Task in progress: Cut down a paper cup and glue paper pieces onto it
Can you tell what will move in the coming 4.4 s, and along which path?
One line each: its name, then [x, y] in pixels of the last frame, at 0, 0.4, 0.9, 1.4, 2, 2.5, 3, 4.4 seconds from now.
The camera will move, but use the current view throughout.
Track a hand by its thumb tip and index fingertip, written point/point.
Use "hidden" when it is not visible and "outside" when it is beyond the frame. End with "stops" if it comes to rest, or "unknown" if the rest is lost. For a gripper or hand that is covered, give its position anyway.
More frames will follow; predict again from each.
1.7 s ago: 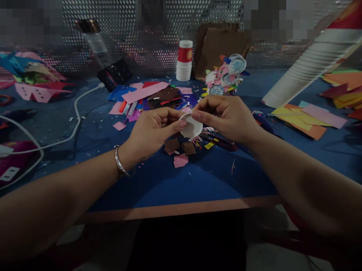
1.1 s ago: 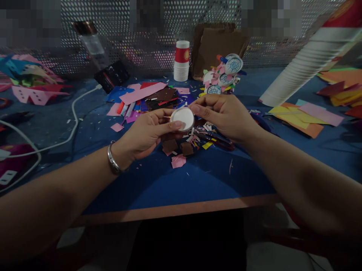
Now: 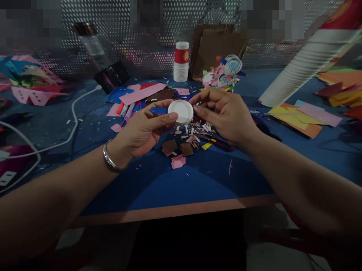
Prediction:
white cut-down paper cup with blue tabs: [180, 112] [174, 109] [172, 106] [169, 107] [174, 107] [177, 114] [179, 115] [176, 118]
left hand: [183, 117]/[178, 105] [180, 116]/[176, 108] [175, 112]/[164, 111] [175, 110]/[168, 113] [181, 113]/[170, 117] [183, 120]/[166, 128] [185, 119]/[172, 125] [178, 122]/[173, 114]
right hand: [190, 109]/[190, 107] [189, 112]/[189, 107] [185, 119]/[186, 115] [184, 121]/[188, 117] [185, 122]/[188, 117] [185, 124]/[185, 118] [180, 122]/[188, 120] [224, 116]/[223, 120]

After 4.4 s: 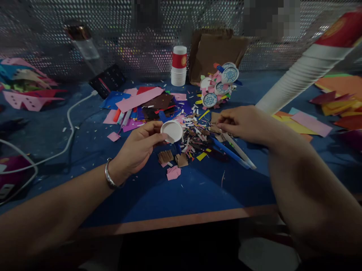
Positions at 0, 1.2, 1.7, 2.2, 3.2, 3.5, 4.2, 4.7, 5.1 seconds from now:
white cut-down paper cup with blue tabs: [171, 132] [164, 124] [168, 129] [170, 129] [179, 138] stops
dark blue hot glue gun: hidden [250, 125] [249, 119] [248, 111] [229, 119] stops
left hand: [174, 136]/[169, 127] [161, 121]/[163, 124] [167, 124]/[168, 130] [169, 125]/[170, 130] [180, 134]/[175, 137] [178, 133]/[175, 137] [176, 133]/[175, 138] stops
right hand: [220, 126]/[219, 129] [240, 134]/[258, 128] unknown

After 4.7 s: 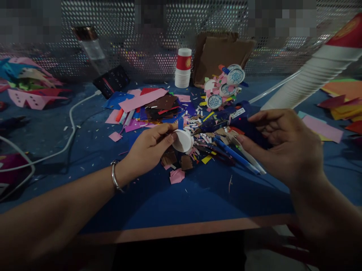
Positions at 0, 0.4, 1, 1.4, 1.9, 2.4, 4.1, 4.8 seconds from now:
white cut-down paper cup with blue tabs: [183, 141] [182, 141] [182, 138] [182, 134] [181, 133] [181, 133] [178, 126] [169, 117]
dark blue hot glue gun: [236, 119] [236, 118] [237, 117] [243, 113] [237, 117] [236, 117] [253, 118] [238, 137]
left hand: [179, 134]/[180, 138] [179, 133]/[180, 138] [178, 132]/[181, 130] [179, 129]/[179, 129] [176, 133]/[179, 133] [176, 135]/[179, 134] [173, 130]/[174, 128] [164, 122]/[164, 123]
right hand: [235, 138]/[247, 121] [235, 137]/[248, 121] [237, 137]/[250, 120] [239, 132]/[256, 119] [235, 137]/[250, 120] [235, 137]/[248, 119] [251, 128]/[264, 117] [206, 158]/[205, 161]

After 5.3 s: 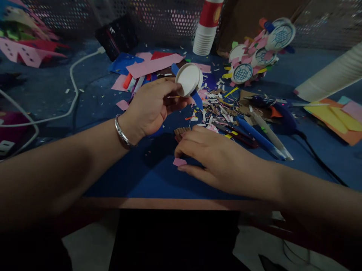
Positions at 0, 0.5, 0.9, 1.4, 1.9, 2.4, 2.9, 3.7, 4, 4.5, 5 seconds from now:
white cut-down paper cup with blue tabs: [189, 79] [190, 80] [189, 80] [190, 80] [190, 79] [191, 78] [190, 81] [189, 87] [191, 91] [190, 86] [193, 96]
small pink paper piece: [179, 162] [179, 162] [179, 162] [179, 162] [179, 162] [179, 162] [176, 164] [198, 117] [200, 113] [199, 110] [205, 107]
left hand: [180, 87]/[182, 88] [178, 88]/[184, 88] [179, 86]/[183, 88] [179, 87]/[185, 89] [181, 86]/[182, 86] [181, 85]/[185, 86] [181, 89]/[185, 89] [181, 94]/[186, 91] [182, 99]/[187, 96] [181, 92]/[186, 89] [185, 96]/[190, 94]
right hand: [178, 162]/[178, 162] [179, 161]/[176, 156] [194, 143]/[185, 141] [193, 144]/[189, 144] [195, 135]/[194, 137] [176, 161]/[174, 158] [176, 159]/[176, 164] [204, 120]/[204, 120] [207, 121]/[204, 113] [202, 114]/[205, 114] [205, 111]/[208, 111]

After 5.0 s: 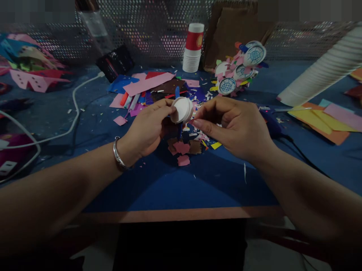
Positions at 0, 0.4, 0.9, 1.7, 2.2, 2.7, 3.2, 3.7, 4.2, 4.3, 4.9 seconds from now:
white cut-down paper cup with blue tabs: [182, 110] [183, 111] [185, 114] [171, 100] [163, 95] [170, 103] [182, 118] [184, 123] stops
small pink paper piece: [192, 119] [193, 119] [194, 120] [180, 108] [174, 100] [177, 114] hidden hidden hidden hidden hidden
small pink paper piece: [179, 146] [179, 146] [179, 146] [179, 146] [179, 146] [184, 143] [196, 122] [196, 127] [198, 127] stops
left hand: [176, 110]/[179, 109] [177, 112]/[181, 111] [179, 111]/[182, 113] [166, 104]/[171, 99] [160, 97]/[160, 95] [167, 100]/[171, 99] [178, 112]/[187, 110] [183, 114]/[192, 114] [189, 113]/[194, 114] [189, 113]/[193, 116] [192, 114]/[195, 114]
right hand: [193, 123]/[196, 122] [192, 123]/[197, 124] [191, 126]/[199, 124] [195, 121]/[201, 122] [188, 151]/[184, 151] [187, 140]/[188, 145] [189, 131]/[204, 119] [187, 135]/[202, 123] [192, 139]/[204, 120] [193, 138]/[204, 120] [194, 132]/[202, 119]

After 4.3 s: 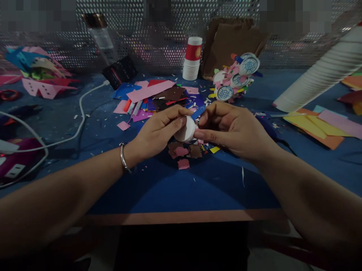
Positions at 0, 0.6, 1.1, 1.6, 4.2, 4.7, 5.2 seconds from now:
white cut-down paper cup with blue tabs: [186, 129] [186, 129] [184, 123] [185, 123] [192, 132] [192, 132] [197, 125]
small pink paper piece: [197, 132] [198, 132] [197, 126] [198, 125] hidden hidden hidden
left hand: [188, 119]/[192, 121] [191, 120]/[195, 120] [187, 114]/[189, 113] [188, 110]/[185, 100] unknown
right hand: [192, 143]/[202, 126] [193, 137]/[201, 125] [196, 123]/[199, 120] [198, 111]/[200, 120] [195, 126]/[201, 129] [194, 127]/[202, 129] [200, 116]/[207, 121]

